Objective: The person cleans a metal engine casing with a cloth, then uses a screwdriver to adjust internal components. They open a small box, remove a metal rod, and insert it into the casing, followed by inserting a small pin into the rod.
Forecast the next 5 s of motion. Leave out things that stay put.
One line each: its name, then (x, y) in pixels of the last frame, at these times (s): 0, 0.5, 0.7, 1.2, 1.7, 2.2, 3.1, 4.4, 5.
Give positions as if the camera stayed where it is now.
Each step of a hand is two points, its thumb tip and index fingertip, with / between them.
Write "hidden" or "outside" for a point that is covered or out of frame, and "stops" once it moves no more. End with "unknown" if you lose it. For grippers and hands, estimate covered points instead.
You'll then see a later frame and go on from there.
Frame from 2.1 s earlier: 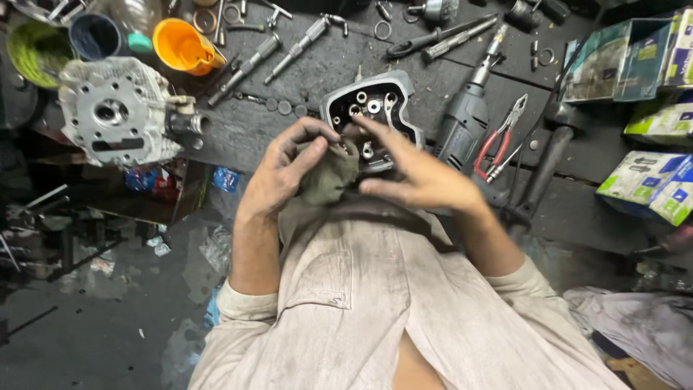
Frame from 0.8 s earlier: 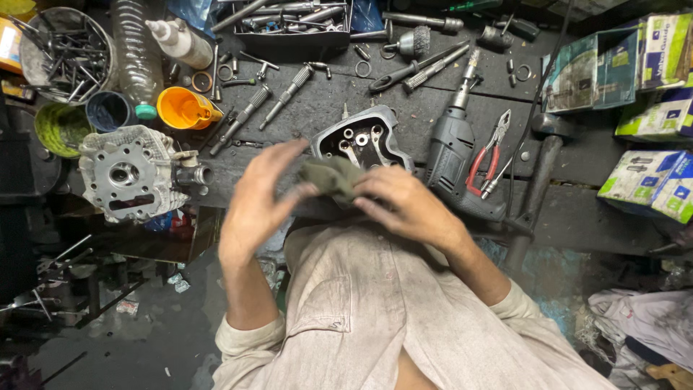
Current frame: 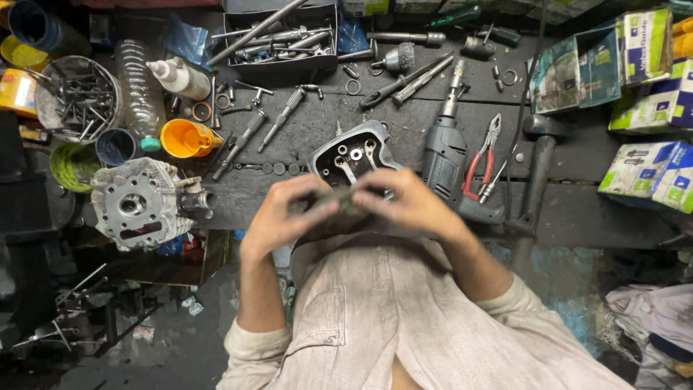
grey metal engine casing with dark interior: (355, 163) (355, 163) (355, 163) (355, 163) (355, 163) (355, 163) (355, 163) (422, 112) (413, 113)
olive green cloth rag: (344, 206) (455, 203) (479, 185) (502, 168) (515, 153) (520, 147) hidden (512, 37) (512, 37)
green-handled screwdriver: (450, 18) (450, 18) (450, 18) (529, 25) (608, 77) (521, 85) (460, 94) (456, 50) (468, 44)
left hand: (334, 207)/(332, 197) (409, 177)/(413, 164) (423, 173)/(433, 157) (438, 160)/(446, 142) (447, 150)/(453, 132) (453, 145)/(455, 122) (475, 93)/(459, 59) (478, 5)/(467, 29) (489, 29)/(466, 17)
right hand: (358, 200)/(353, 194) (424, 160)/(434, 149) (506, 75)/(514, 68) outside (606, 73)/(611, 55) (516, 86)/(506, 67) (457, 73)/(450, 41) (452, 143)/(453, 104) (447, 138)/(444, 115)

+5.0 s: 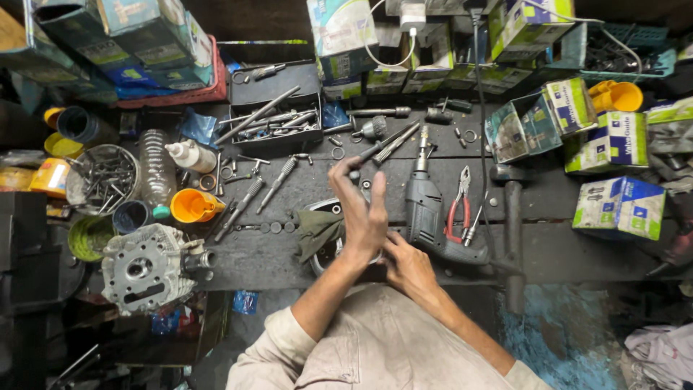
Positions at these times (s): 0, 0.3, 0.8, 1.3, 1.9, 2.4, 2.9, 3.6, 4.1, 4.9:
grey metal engine casing with dark interior: (344, 236) (342, 239) (342, 243) (344, 245) (346, 247) (347, 242) (348, 247) (347, 244) (350, 243) (360, 233)
olive green cloth rag: (317, 231) (317, 231) (317, 231) (317, 231) (317, 231) (317, 231) (317, 231) (317, 231) (317, 231) (337, 220)
green-handled screwdriver: (363, 190) (337, 200) (334, 202) (330, 204) (336, 199) (341, 195) (339, 202) (337, 200) (349, 200) (380, 142)
left hand: (379, 178)/(360, 164) (347, 155)/(331, 183) (310, 164)/(333, 184) (327, 198)/(333, 195) (325, 186)/(335, 194) (346, 205)/(345, 182) (314, 169)/(347, 183) (310, 187)/(335, 169) (354, 142)/(349, 176) (362, 218)/(354, 198)
right hand: (381, 261)/(375, 238) (385, 266)/(372, 228) (388, 266)/(368, 229) (388, 274)/(369, 235) (390, 272)/(371, 236) (388, 267)/(374, 234) (391, 269)/(374, 235) (394, 269)/(374, 232) (394, 267)/(376, 230) (399, 103)/(377, 126)

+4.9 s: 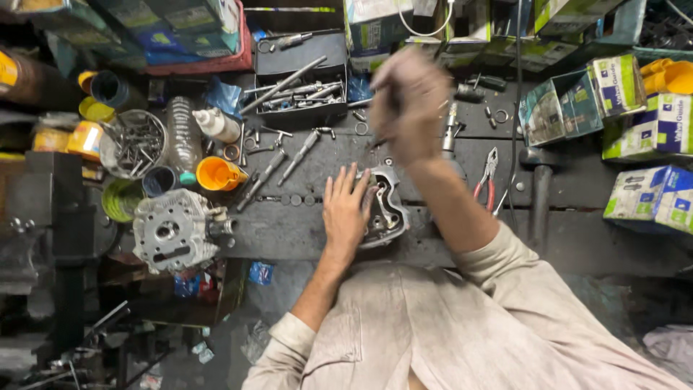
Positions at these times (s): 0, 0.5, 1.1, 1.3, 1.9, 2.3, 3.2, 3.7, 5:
grey metal engine casing with dark interior: (370, 208) (376, 190) (376, 190) (376, 190) (376, 190) (376, 190) (381, 187) (389, 185) (392, 178)
olive green cloth rag: (339, 193) (355, 178) (395, 202) (390, 219) (364, 221) (347, 222) (388, 200) (403, 201) (371, 204)
green-handled screwdriver: (392, 108) (475, 178) (445, 203) (452, 205) (411, 237) (400, 253) (449, 220) (442, 211) (421, 222)
left hand: (372, 191)/(365, 171) (331, 188)/(330, 162) (400, 223)/(386, 208) (375, 259)/(364, 236) (359, 241)/(368, 222) (351, 236)/(355, 221) (383, 220)/(391, 204) (394, 220)/(399, 203) (409, 243)/(412, 219)
right hand: (414, 66)/(390, 91) (442, 180)/(441, 166) (416, 199)/(417, 193) (423, 201)/(422, 200) (379, 236)/(386, 225) (380, 239)/(383, 243) (501, 245)/(492, 243) (465, 228)/(461, 228) (368, 287)/(365, 253)

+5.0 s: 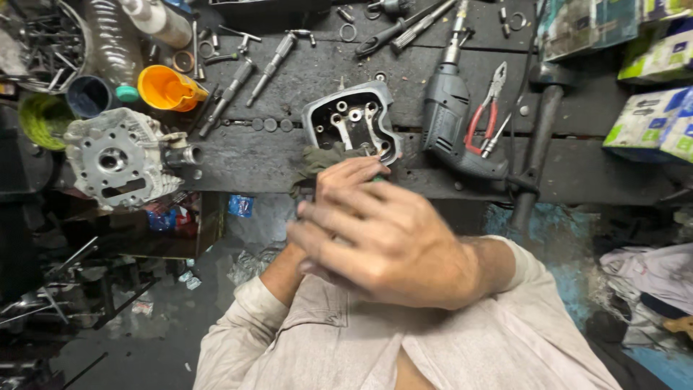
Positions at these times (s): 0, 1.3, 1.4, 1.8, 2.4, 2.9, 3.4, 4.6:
grey metal engine casing with dark interior: (351, 127) (351, 127) (351, 127) (343, 131) (343, 133) (333, 122) (334, 110) (338, 95)
green-handled screwdriver: (377, 179) (371, 185) (374, 185) (374, 177) (396, 153) (404, 155) (416, 152) (416, 148)
left hand: (367, 197)/(373, 169) (397, 182)/(375, 179) (404, 176)/(384, 172) (352, 98)/(356, 66) (322, 107)/(314, 94) (315, 99)/(310, 85) (320, 95)/(313, 77) (321, 84)/(308, 67)
right hand: (301, 264)/(300, 224) (379, 209)/(380, 184) (376, 205)/(387, 180) (365, 192)/(395, 208) (425, 176)/(409, 145) (414, 165)/(435, 159) (435, 162)/(446, 150) (423, 153)/(442, 147)

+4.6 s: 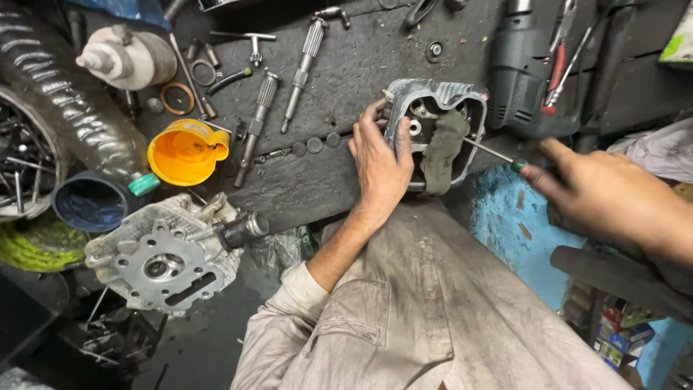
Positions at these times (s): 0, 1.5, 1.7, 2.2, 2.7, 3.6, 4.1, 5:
grey metal engine casing with dark interior: (435, 135) (452, 134) (448, 133) (447, 132) (447, 132) (452, 135) (450, 133) (432, 131)
olive green cloth rag: (443, 149) (449, 128) (443, 124) (454, 138) (306, 126) stops
green-handled screwdriver: (518, 165) (588, 180) (624, 177) outside outside outside outside hidden
left hand: (408, 123)/(380, 101) (474, 148)/(494, 117) (463, 144)/(489, 113) (479, 133)/(496, 120) (451, 151)/(435, 121) (461, 136)/(455, 110) (466, 135)/(460, 113) (430, 129)/(410, 108)
right hand: (538, 178)/(545, 157) (570, 190)/(577, 181) (630, 201)/(635, 184) outside outside outside outside (482, 178)/(499, 104)

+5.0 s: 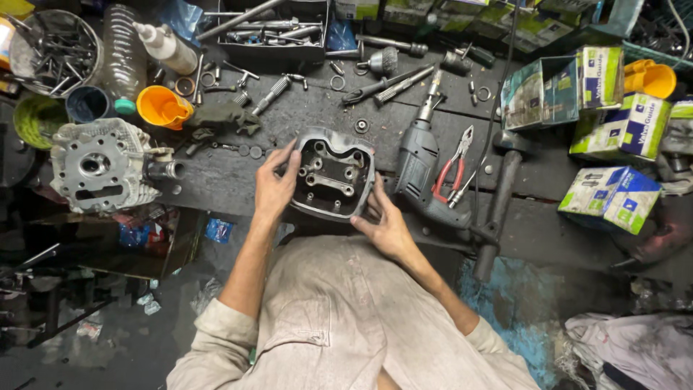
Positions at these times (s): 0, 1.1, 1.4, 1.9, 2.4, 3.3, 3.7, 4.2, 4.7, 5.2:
grey metal engine casing with dark interior: (331, 175) (347, 174) (386, 176) (372, 170) (347, 179) (344, 180) (347, 184) (346, 183) (342, 185) (338, 184)
olive green cloth rag: (224, 116) (224, 116) (224, 116) (224, 116) (224, 116) (224, 116) (224, 116) (237, 111) (271, 141) (263, 155)
left hand: (302, 145)/(298, 132) (276, 176)/(267, 150) (302, 203)/(290, 166) (312, 176)/(298, 138) (322, 204)/(295, 186) (335, 139)/(339, 119) (321, 147)/(327, 130) (229, 119)/(223, 83) (270, 140)/(272, 125) (268, 8)/(251, 1)
right hand: (345, 213)/(374, 162) (399, 231)/(476, 156) (423, 230)/(475, 150) (414, 203)/(435, 143) (366, 131)/(363, 120) (350, 152)/(362, 118) (343, 149)/(345, 126) (344, 153)/(347, 131) (346, 150)/(348, 132) (343, 147)/(348, 129)

